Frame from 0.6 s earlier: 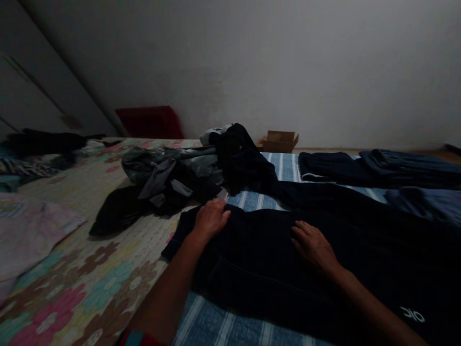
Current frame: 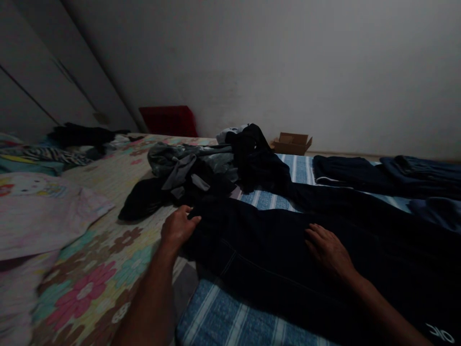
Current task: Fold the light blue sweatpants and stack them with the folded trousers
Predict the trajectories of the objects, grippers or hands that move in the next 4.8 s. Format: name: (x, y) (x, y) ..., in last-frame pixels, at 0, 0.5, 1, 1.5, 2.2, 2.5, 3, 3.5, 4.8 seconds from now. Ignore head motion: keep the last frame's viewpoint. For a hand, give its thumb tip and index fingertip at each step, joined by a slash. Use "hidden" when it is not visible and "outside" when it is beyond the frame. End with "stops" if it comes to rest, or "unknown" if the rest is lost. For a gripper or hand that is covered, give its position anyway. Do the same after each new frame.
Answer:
dark navy sweatpants with white logo: (317, 264) (317, 258) (317, 241) stops
left hand: (193, 215)/(188, 210) (227, 219)/(224, 209) (254, 232)/(252, 216) (274, 240)/(272, 221) (259, 235)/(266, 235) (288, 256)/(289, 236) (294, 274)/(297, 247) (295, 276)/(298, 246) (351, 289)/(345, 255)
right hand: (308, 241)/(304, 233) (308, 240)/(304, 232) (306, 234)/(302, 226) (305, 232)/(302, 225) (352, 247)/(363, 235) (354, 248)/(364, 235) (354, 251)/(365, 236) (361, 254)/(358, 248) unknown

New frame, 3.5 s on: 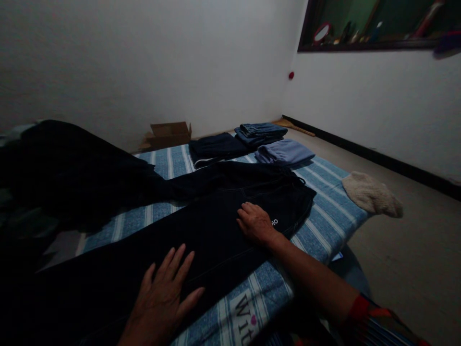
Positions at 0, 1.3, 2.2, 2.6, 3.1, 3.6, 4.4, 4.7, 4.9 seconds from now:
dark navy sweatpants with white logo: (205, 233) (205, 233) (205, 233) (205, 233) (210, 226) (209, 224) (211, 222) stops
left hand: (198, 287)/(193, 255) (240, 251)/(231, 228) (252, 205)/(257, 204) (256, 209)/(260, 205) (259, 210)/(262, 205) (262, 212)/(264, 207) (278, 225)/(273, 207) stops

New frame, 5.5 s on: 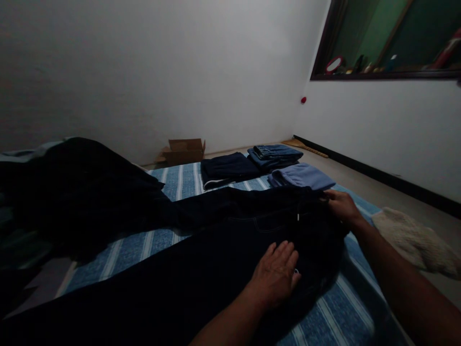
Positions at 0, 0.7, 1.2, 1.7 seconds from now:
left hand: (303, 277)/(300, 255) (301, 265)/(300, 261) (308, 249)/(298, 230) (309, 251)/(299, 230)
right hand: (319, 203)/(317, 201) (313, 219)/(312, 213) (317, 213)/(316, 206) (323, 224)/(330, 235)

